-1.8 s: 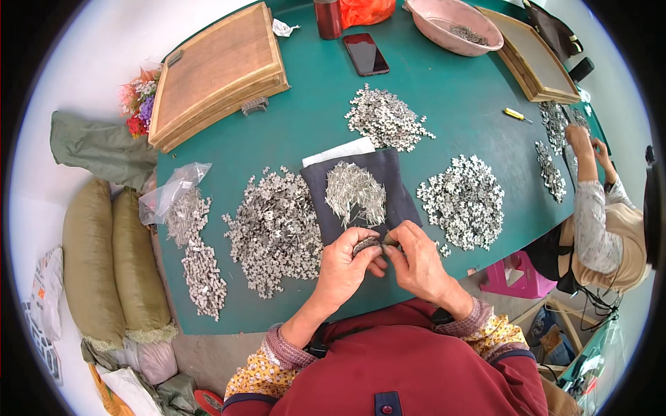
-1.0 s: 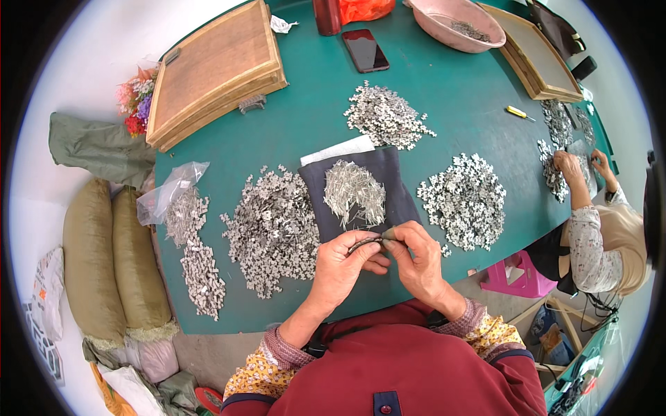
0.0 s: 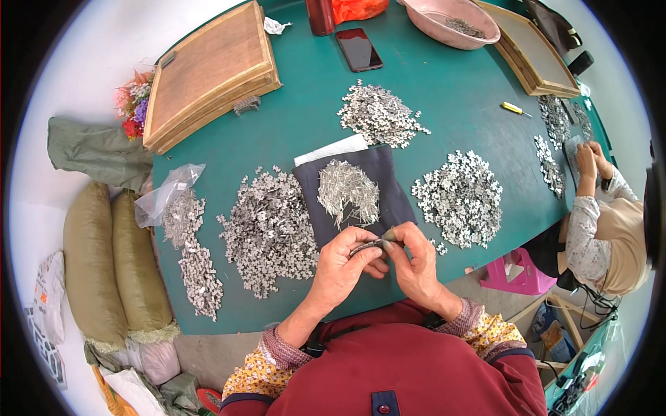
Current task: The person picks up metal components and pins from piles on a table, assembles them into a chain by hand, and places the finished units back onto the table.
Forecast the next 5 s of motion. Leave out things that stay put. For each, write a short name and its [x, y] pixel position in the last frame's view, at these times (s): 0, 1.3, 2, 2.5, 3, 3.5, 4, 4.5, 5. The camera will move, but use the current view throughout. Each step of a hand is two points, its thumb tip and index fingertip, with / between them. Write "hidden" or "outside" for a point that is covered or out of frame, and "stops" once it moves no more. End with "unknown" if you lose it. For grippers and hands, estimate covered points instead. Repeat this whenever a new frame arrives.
metal link chain (watch band): [365, 245] [356, 247] [367, 249] [369, 249] [368, 248] [358, 241] [344, 244] [339, 242] [335, 240]
left hand: [376, 248]/[377, 240] [367, 249]/[370, 245] [379, 251]/[380, 247] [381, 249]/[384, 246] [378, 250]/[383, 243] [369, 243]/[372, 239] [354, 245]/[359, 240] [350, 243]/[355, 238] [346, 242]/[350, 236]
right hand: [389, 244]/[390, 242] [434, 245]/[435, 240] [392, 248]/[395, 245] [391, 248]/[395, 246] [391, 247]/[393, 245] [385, 243]/[381, 238] [419, 149]/[417, 145] [415, 158]/[419, 155] [413, 156]/[412, 152]

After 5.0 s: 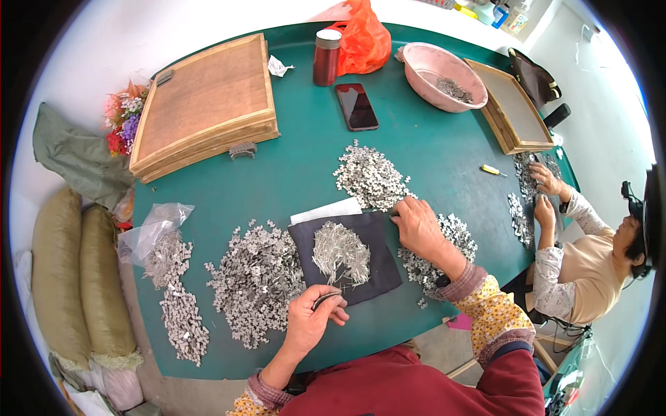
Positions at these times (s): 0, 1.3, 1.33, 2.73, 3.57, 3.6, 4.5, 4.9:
metal link chain (watch band): [326, 296] [327, 283] [328, 283] [309, 312] [318, 312] [318, 312] [319, 305] [303, 304]
left hand: [336, 298]/[339, 293] [335, 285]/[338, 281] [338, 285]/[341, 281] [322, 312]/[325, 305] [330, 312]/[332, 306] [330, 312]/[332, 306] [331, 308]/[330, 303] [314, 303]/[313, 302]
right hand: [397, 217]/[398, 214] [381, 242]/[379, 246] [377, 247]/[376, 251] [345, 305]/[345, 303] [340, 308]/[340, 308] [340, 308]/[340, 308] [339, 301]/[338, 300] [358, 268]/[356, 263]

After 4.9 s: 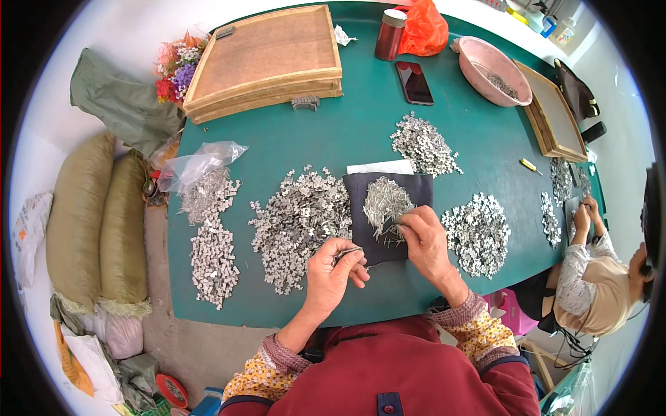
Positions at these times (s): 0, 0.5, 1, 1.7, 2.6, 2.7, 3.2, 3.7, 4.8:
metal link chain (watch band): [347, 252] [342, 251] [345, 253] [320, 254] [322, 251] [316, 253] [228, 205] [169, 163] [171, 144]
left hand: [358, 252]/[356, 251] [352, 252]/[351, 251] [356, 254]/[355, 253] [335, 252]/[332, 249] [329, 250]/[328, 249] [326, 251]/[324, 248] [246, 200]/[244, 194] [177, 157]/[180, 157] [182, 134]/[183, 135]
right hand: [403, 226]/[403, 221] [391, 245]/[387, 238] [392, 244]/[392, 237] [407, 230]/[412, 230] [472, 223]/[473, 219] [507, 203]/[504, 204] [520, 215]/[515, 217] [492, 182]/[484, 181] [336, 336]/[317, 332]

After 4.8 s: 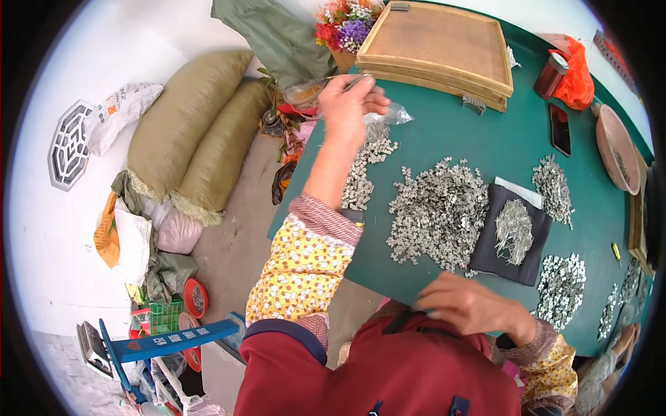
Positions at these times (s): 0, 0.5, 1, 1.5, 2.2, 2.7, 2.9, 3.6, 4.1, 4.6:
metal link chain (watch band): [355, 81] [405, 59] [417, 57] [479, 42] [456, 87] [398, 77] [434, 64] [394, 75] [393, 104] [359, 119]
left hand: [371, 77]/[368, 79] [423, 58]/[421, 60] [432, 54]/[432, 58] [499, 41]/[499, 46] [478, 89]/[475, 89] [417, 74]/[416, 76] [454, 66]/[451, 68] [411, 72]/[408, 78] [406, 101]/[403, 106] [374, 115]/[375, 119]
right hand: [434, 318]/[421, 307] [369, 348]/[330, 350] [351, 378]/[330, 379] [352, 376]/[339, 372] [368, 376]/[351, 371] [375, 350]/[373, 344] [328, 399]/[330, 394] [332, 395]/[310, 389] [326, 395]/[304, 386] [380, 361]/[367, 348]

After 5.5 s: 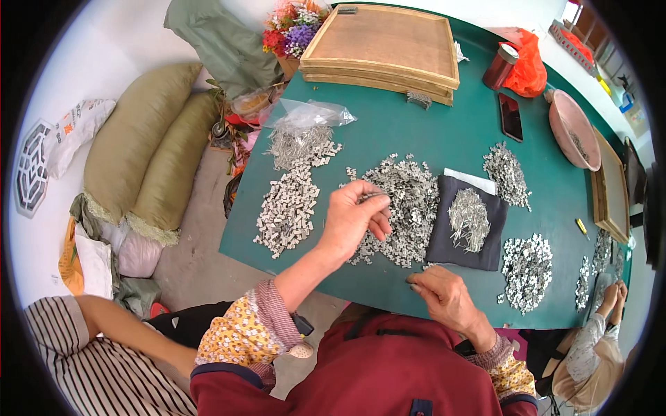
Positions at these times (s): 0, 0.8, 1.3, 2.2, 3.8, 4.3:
metal link chain (watch band): [371, 196] [377, 211] [362, 191] [349, 168] [356, 182] [353, 182]
left hand: [385, 196]/[383, 198] [390, 212]/[387, 213] [377, 190]/[375, 189] [365, 165]/[362, 165] [366, 182]/[363, 181] [365, 183]/[363, 181]
right hand: [417, 289]/[413, 281] [521, 308]/[517, 301] [521, 379]/[519, 355] [554, 409]/[559, 400] [601, 378]/[604, 354] unknown

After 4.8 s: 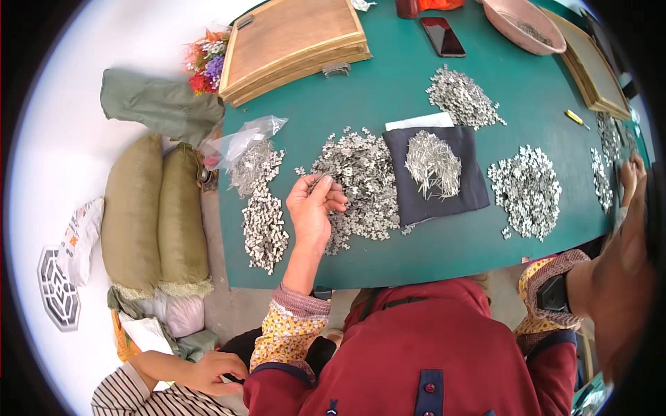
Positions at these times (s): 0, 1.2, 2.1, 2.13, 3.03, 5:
metal link chain (watch band): [315, 183] [350, 224] [340, 230] [339, 231] [340, 232] [361, 222]
left hand: [327, 177]/[325, 177] [363, 223]/[365, 220] [348, 228]/[352, 225] [348, 229]/[353, 227] [350, 232]/[353, 229] [371, 222]/[371, 216]

